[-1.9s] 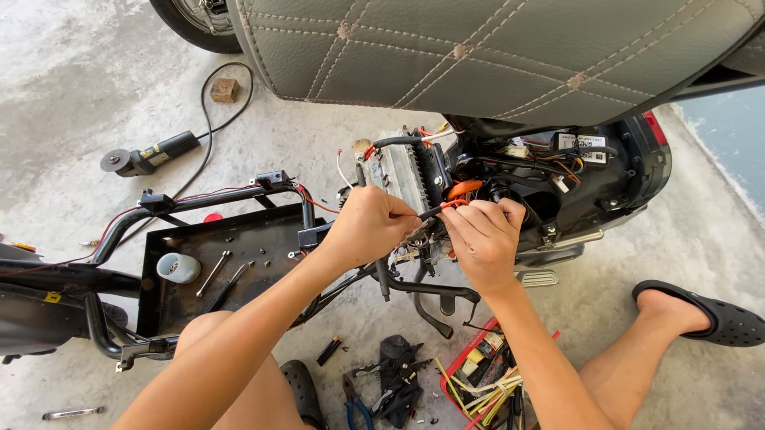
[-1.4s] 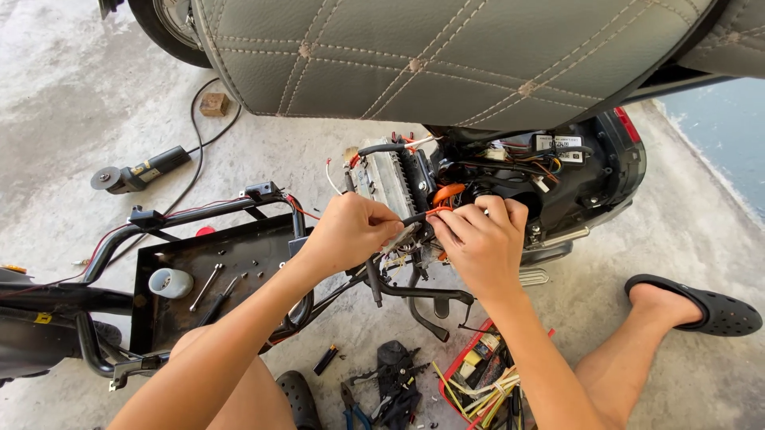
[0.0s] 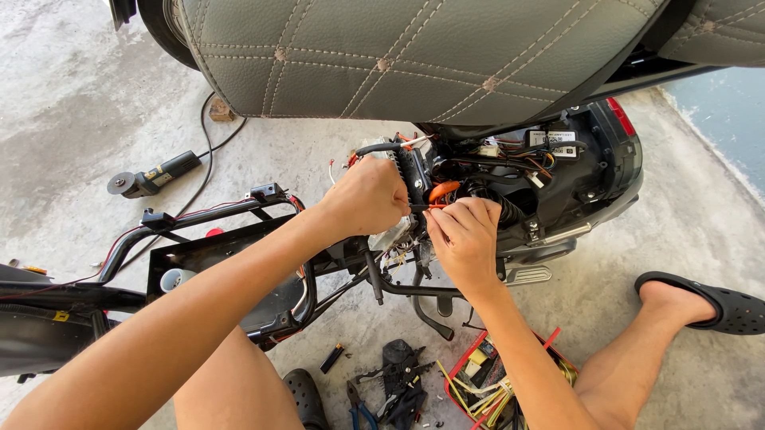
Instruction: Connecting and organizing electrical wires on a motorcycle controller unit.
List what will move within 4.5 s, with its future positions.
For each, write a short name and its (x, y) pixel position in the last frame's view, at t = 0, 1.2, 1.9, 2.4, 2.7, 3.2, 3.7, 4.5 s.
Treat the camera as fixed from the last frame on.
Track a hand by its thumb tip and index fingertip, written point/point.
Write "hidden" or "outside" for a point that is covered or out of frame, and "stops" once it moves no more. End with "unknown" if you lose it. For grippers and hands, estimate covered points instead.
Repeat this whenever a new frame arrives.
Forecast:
black sleeved cable: (417, 208) (377, 234) (372, 223) (375, 223) (376, 224) (375, 217) (397, 220) (399, 237)
left hand: (393, 208)/(389, 208) (368, 237)/(374, 250) (362, 230)/(367, 244) (362, 231)/(367, 243) (363, 231)/(368, 243) (347, 215)/(350, 215) (372, 233)/(368, 232) (370, 244)/(376, 272)
right hand: (425, 213)/(431, 213) (384, 236)/(368, 221) (385, 223)/(372, 215) (384, 223)/(374, 213) (386, 223)/(375, 214) (380, 223)/(375, 211) (446, 219)/(449, 203) (405, 237)/(389, 229)

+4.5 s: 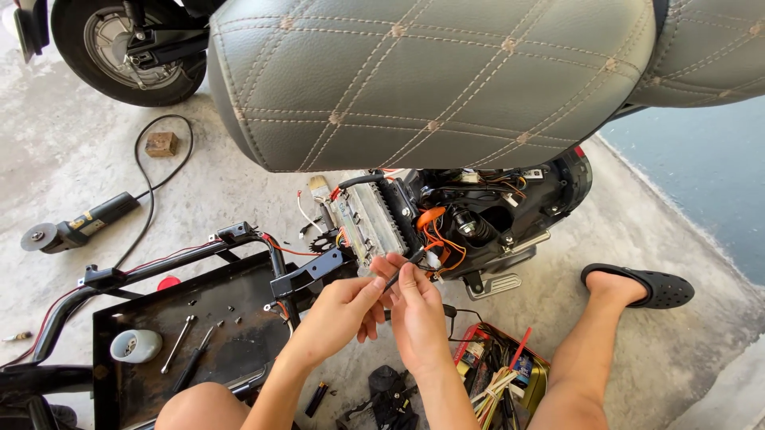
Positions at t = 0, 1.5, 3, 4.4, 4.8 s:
black sleeved cable: (404, 268) (395, 238) (391, 246) (378, 250) (376, 248)
left hand: (379, 280)/(387, 307) (367, 242)/(372, 269) (359, 238)/(365, 248) (369, 248)/(364, 254) (365, 248)/(360, 252)
right hand: (409, 266)/(389, 259) (406, 247)/(423, 229) (399, 251)/(396, 242) (393, 252)/(376, 243) (395, 250)/(378, 241)

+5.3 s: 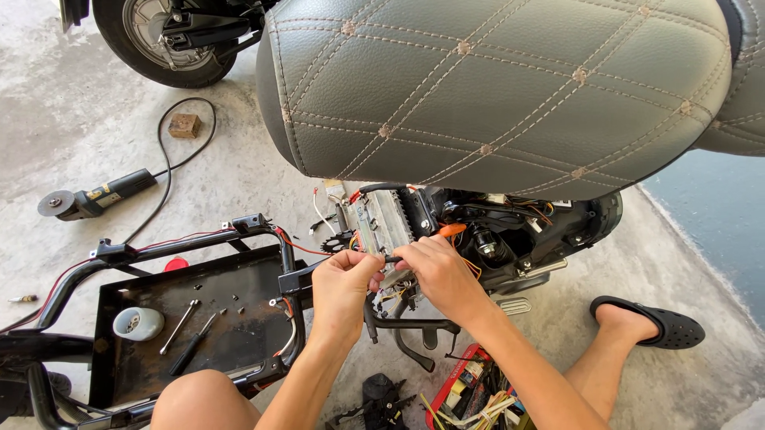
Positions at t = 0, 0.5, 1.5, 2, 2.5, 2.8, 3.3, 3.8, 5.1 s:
black sleeved cable: (393, 259) (395, 260) (412, 265) (394, 276) (392, 272) (392, 269) (385, 271) (393, 261) (372, 273)
left hand: (379, 257)/(374, 262) (381, 260)/(378, 263) (368, 256)/(372, 263) (378, 268)/(384, 288) (379, 273)/(385, 285) (378, 269)/(384, 280) (375, 265)/(380, 279) (248, 264)/(269, 271) (348, 280)/(353, 270)
right hand: (411, 264)/(397, 254) (406, 265)/(401, 256) (460, 303)/(475, 273) (404, 276)/(404, 270) (402, 269)/(402, 265) (401, 266)/(401, 262) (390, 276)/(390, 266) (384, 266)/(381, 258) (384, 278)/(377, 264)

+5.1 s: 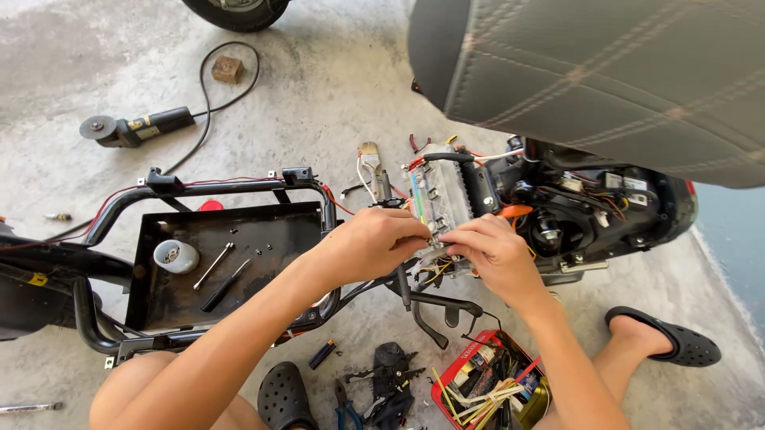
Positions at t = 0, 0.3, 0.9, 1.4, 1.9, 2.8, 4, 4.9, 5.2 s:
black sleeved cable: (442, 242) (447, 245) (453, 240) (451, 235) (475, 222) (468, 218) (462, 216) (461, 223) (465, 225)
left hand: (421, 244)/(426, 236) (428, 243)/(434, 238) (421, 253)/(425, 247) (419, 253)/(432, 235) (426, 229)/(434, 217) (434, 233)/(421, 234) (434, 235)/(426, 232) (430, 242)/(429, 232) (430, 254)/(434, 235)
right hand: (449, 250)/(446, 235) (451, 249)/(450, 236) (456, 245)/(458, 236) (457, 239)/(457, 229) (519, 243)/(524, 235) (505, 235)/(500, 219) (489, 215)/(496, 213) (487, 219)/(492, 216) (493, 222)/(496, 217)

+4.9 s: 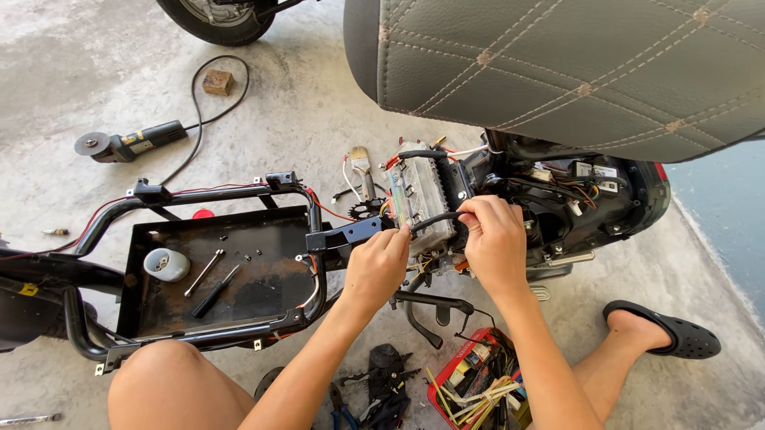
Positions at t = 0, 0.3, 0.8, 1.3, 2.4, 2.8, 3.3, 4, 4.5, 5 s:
right hand: (460, 213)/(464, 210) (465, 215)/(467, 211) (501, 233)/(504, 220) (478, 229)/(473, 201) (446, 214)/(451, 212) (444, 219)/(443, 213) (451, 220)/(437, 211) stops

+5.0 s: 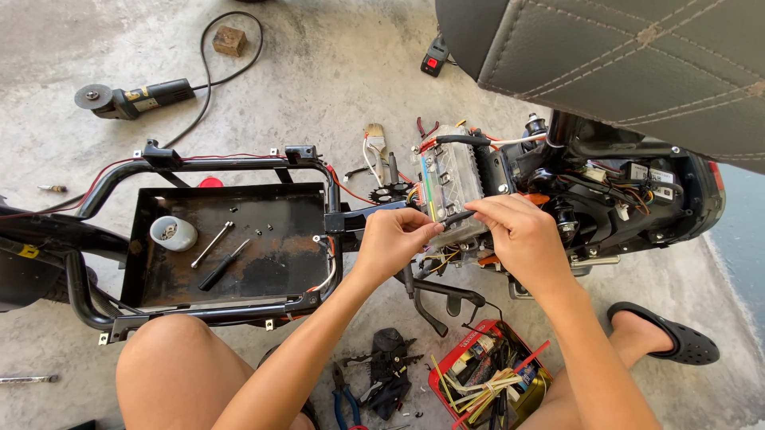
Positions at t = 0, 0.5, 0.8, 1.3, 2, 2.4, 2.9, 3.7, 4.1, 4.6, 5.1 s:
black sleeved cable: (458, 217) (459, 219) (455, 222) (460, 227) (467, 235) (459, 229) (457, 230) (458, 229) (457, 226) (460, 224) (477, 218)
black-handled screwdriver: (222, 268) (222, 268) (222, 268) (222, 268) (241, 268) (252, 239) (401, 234) (408, 229) (406, 228) stops
left hand: (438, 228)/(433, 226) (435, 233)/(436, 222) (441, 226)/(439, 222) (445, 228)/(431, 221) (235, 288)/(226, 271) (250, 251)/(241, 238) (396, 247)/(391, 234) (406, 240)/(402, 232) (407, 227)/(402, 244) (416, 242)/(408, 214) (413, 230)/(408, 213)
right hand: (483, 215)/(471, 203) (483, 215)/(472, 202) (455, 233)/(455, 215) (452, 236)/(452, 224) (457, 246)/(456, 232) (453, 244)/(452, 228) (449, 245)/(450, 231) (448, 244)/(450, 228) (455, 249)/(444, 217) (472, 220)/(472, 213) (587, 280)/(591, 260)

